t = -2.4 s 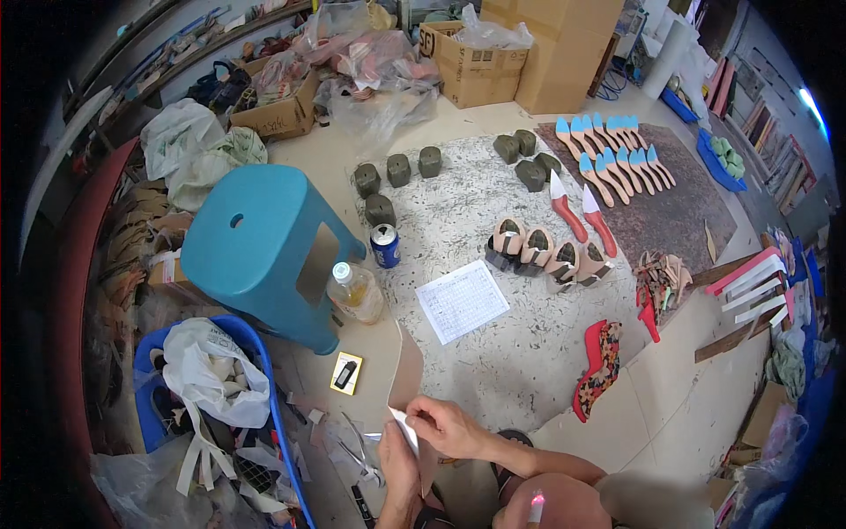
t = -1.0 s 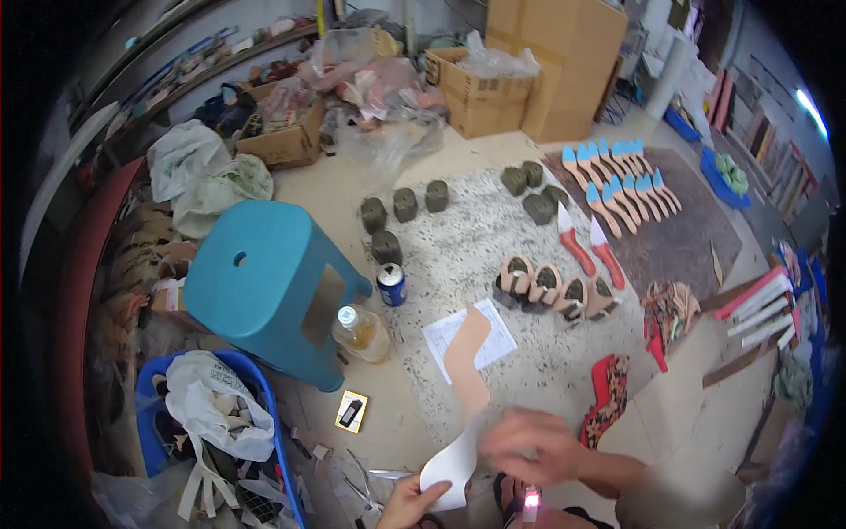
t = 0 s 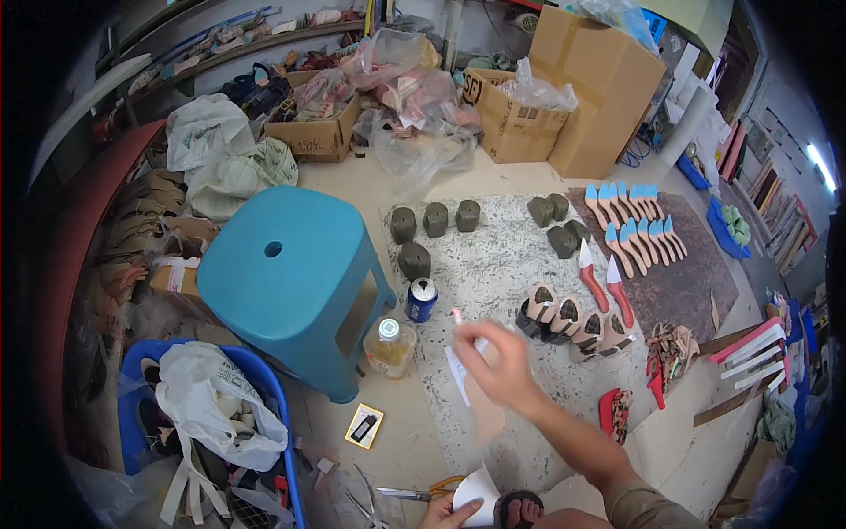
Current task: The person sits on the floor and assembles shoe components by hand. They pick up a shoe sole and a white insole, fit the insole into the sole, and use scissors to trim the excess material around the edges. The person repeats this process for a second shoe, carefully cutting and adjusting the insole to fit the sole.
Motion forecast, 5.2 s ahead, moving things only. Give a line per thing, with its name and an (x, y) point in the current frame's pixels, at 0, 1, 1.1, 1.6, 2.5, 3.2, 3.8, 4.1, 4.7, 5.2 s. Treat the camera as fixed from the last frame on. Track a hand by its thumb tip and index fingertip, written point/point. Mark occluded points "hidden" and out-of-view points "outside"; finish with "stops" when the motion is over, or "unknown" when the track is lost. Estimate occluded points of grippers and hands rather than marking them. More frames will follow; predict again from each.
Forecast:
curved beige leather strip with white backing: (476, 497) (292, 209) (294, 216) (317, 230) (549, 508) outside (470, 514) (465, 516) (468, 514) (475, 519)
dark green heel block: (435, 220) (435, 220) (435, 220) (435, 213) (730, 349) (542, 526) outside outside stops
lit cigarette: (457, 319) (420, 288) stops
left hand: (480, 504)/(479, 488) (292, 213)/(291, 203) (296, 212)/(295, 203) (314, 216)/(311, 205) (531, 523)/(534, 497) outside/(466, 528) outside/(472, 523) outside outside outside
right hand: (461, 348)/(461, 334) (447, 241)/(458, 224) (442, 235)/(455, 217) (423, 224)/(439, 197) (759, 387)/(702, 306) outside/(550, 495) outside/(549, 528) outside outside outside

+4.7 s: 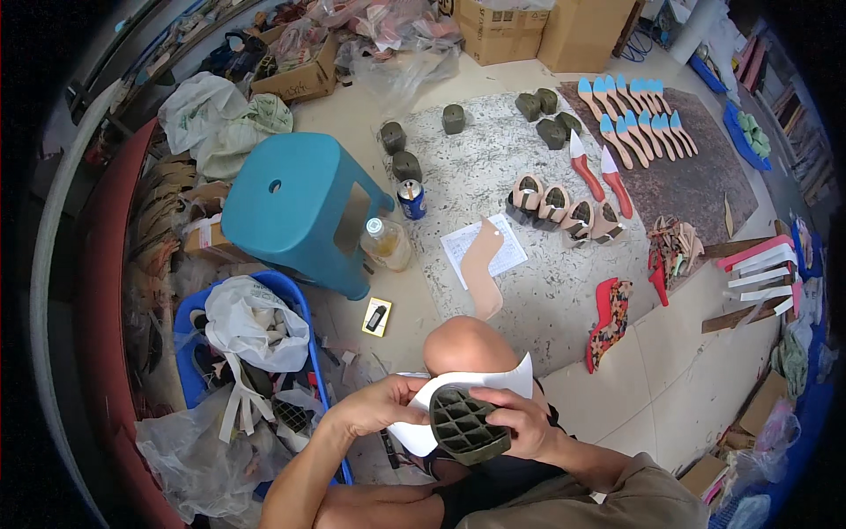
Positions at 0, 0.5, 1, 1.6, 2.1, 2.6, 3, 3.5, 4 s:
curved beige leather strip with white backing: (447, 381) (450, 384) (396, 360) (411, 381) (430, 365) (435, 375) (441, 387) (446, 387) (460, 395)
dark green heel block: (469, 422) (469, 428) (429, 419) (421, 416) (433, 413) (432, 419) (433, 428) (435, 423) (445, 428)
left hand: (433, 421)/(452, 401) (431, 430)/(452, 403) (409, 414)/(369, 303) (423, 412)/(369, 353) (429, 413)/(382, 361) (429, 418)/(386, 369) (429, 425)/(392, 387) (434, 423)/(409, 399) (443, 429)/(439, 410)
right hand: (474, 435)/(490, 415) (474, 438)/(490, 422) (456, 414)/(447, 409) (455, 369)/(442, 346) (444, 340)/(429, 345) (455, 348)/(438, 354) (462, 361)/(443, 371) (461, 375)/(446, 383) (463, 377)/(465, 394)

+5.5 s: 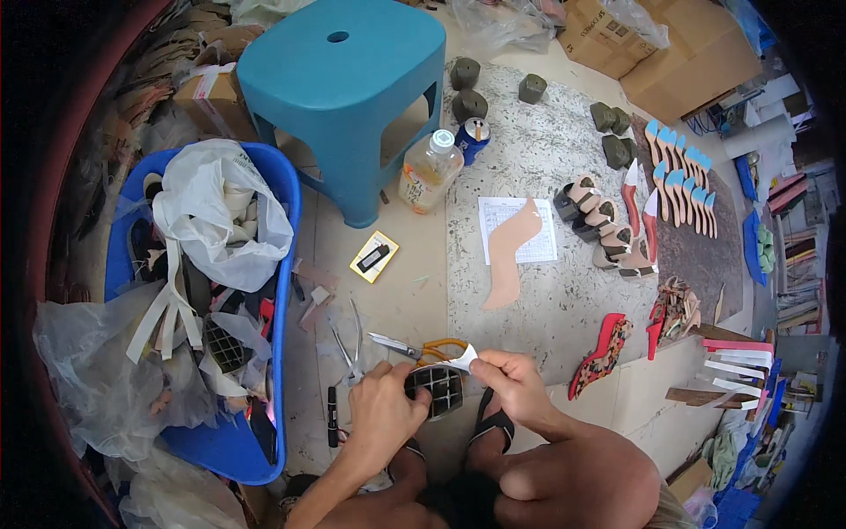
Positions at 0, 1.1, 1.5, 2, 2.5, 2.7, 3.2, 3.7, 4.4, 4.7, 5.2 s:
curved beige leather strip with white backing: (456, 362) (410, 367) (425, 341) (465, 343) (455, 357) (463, 358) (457, 336) (464, 337) (444, 356) (426, 392) (410, 383)
dark green heel block: (435, 390) (358, 349) (356, 365) (399, 401) (406, 397) (419, 395) (428, 378) (432, 374) (428, 375) (425, 371) (406, 363)
left hand: (421, 393)/(410, 373) (369, 369)/(322, 317) (372, 369)/(306, 345) (356, 417)/(361, 363) (372, 416)/(356, 361) (384, 416)/(370, 362) (424, 402)/(402, 385) (430, 391)/(422, 404) (436, 395)/(417, 390) (442, 387)/(409, 376) (426, 377)/(388, 367)
right hand: (474, 365)/(462, 372) (460, 406)/(437, 400) (472, 308)/(443, 299) (518, 326)/(470, 316) (510, 357)/(460, 343) (514, 360)/(461, 348) (502, 335)/(467, 328) (519, 331)/(466, 323) (501, 384)/(460, 348) (468, 396)/(444, 346) (439, 380)/(426, 318)

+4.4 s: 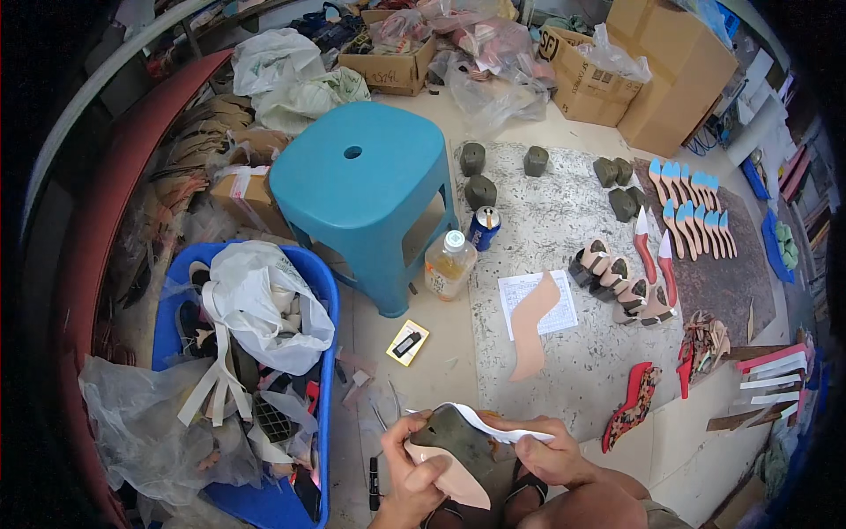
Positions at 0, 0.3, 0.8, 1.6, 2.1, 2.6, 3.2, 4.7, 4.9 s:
curved beige leather strip with white backing: (465, 426) (450, 455) (439, 449) (446, 469) (429, 451) (439, 449) (423, 404) stops
dark green heel block: (453, 442) (449, 438) (435, 433) (445, 472) (429, 436) (434, 431) (420, 419) (417, 421) (407, 418)
left hand: (463, 458)/(443, 453) (467, 451)/(436, 443) (454, 444)/(419, 436) (423, 455)/(441, 424) (441, 436)/(412, 433) (453, 440)/(424, 431) (385, 407)/(405, 386) (386, 407)/(409, 390) (378, 402)/(401, 384)
right hand: (512, 445)/(479, 419) (486, 456)/(463, 418) (462, 445)/(449, 396) (432, 367)/(443, 322) (454, 436)/(444, 391) (456, 449)/(447, 391) (439, 459)/(444, 391) (436, 433)/(434, 384) (444, 437)/(446, 383)

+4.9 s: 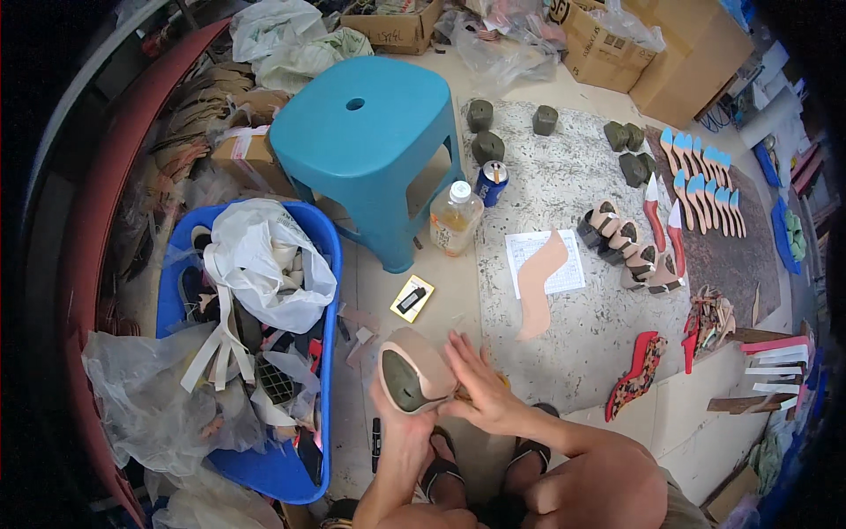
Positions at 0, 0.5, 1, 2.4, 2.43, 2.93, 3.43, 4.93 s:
curved beige leather strip with white backing: (423, 357) (453, 390) (459, 393) (442, 377) (445, 377) (444, 374) (428, 369) (457, 396)
dark green heel block: (411, 376) (463, 407) (463, 402) (448, 396) (448, 396) (448, 393) (433, 391) (461, 400)
left hand: (382, 359)/(406, 341) (429, 364)/(451, 373) (416, 366)/(433, 370) (413, 363)/(430, 380) (414, 362)/(429, 382) (412, 359)/(431, 375) (398, 359)/(418, 349) (409, 367)/(426, 358)
right hand: (449, 395)/(452, 339) (464, 385)/(450, 373) (477, 378)/(465, 381) (472, 385)/(463, 352) (469, 389)/(460, 356) (468, 390)/(457, 358) (452, 396)/(443, 356) (468, 392)/(452, 352)

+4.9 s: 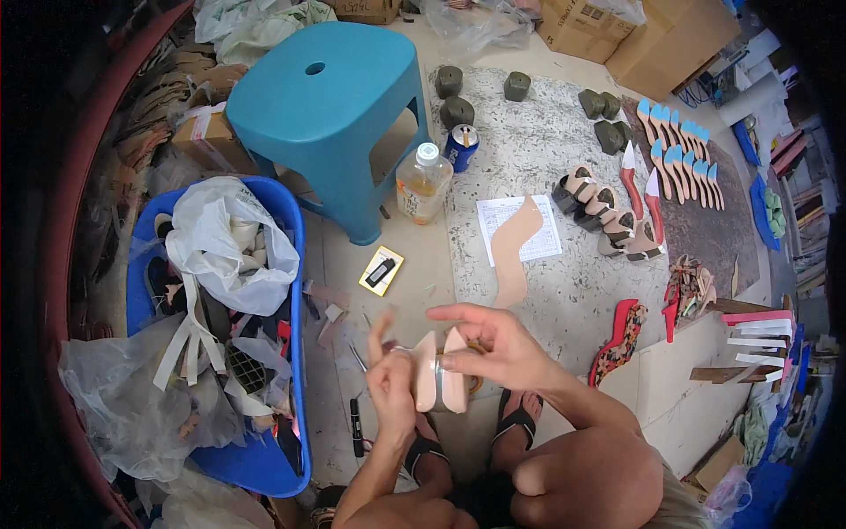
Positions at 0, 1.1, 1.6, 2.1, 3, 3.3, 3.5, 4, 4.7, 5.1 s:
curved beige leather strip with white backing: (436, 372) (384, 351) (382, 352) (377, 354) (434, 360) (425, 363) (418, 359) (425, 359) (427, 389) (417, 392)
dark green heel block: (440, 376) (390, 377) (394, 369) (390, 367) (420, 379) (413, 383) (404, 377) (412, 374) (440, 393) (426, 389)
left hand: (383, 342)/(401, 332) (316, 359)/(380, 333) (312, 365)/(378, 331) (308, 369)/(365, 329) (350, 340)/(407, 342) (345, 344)/(401, 340) (342, 344)/(394, 339) (355, 340)/(399, 335) (399, 334)/(437, 350) (384, 338)/(428, 352)
right hand: (447, 367)/(428, 324) (437, 365)/(425, 382) (438, 367)/(440, 386) (430, 376)/(430, 391) (430, 339)/(401, 326) (422, 355)/(402, 327) (425, 361)/(405, 326) (428, 351)/(420, 338) (452, 374)/(452, 363) (471, 339)/(461, 315)

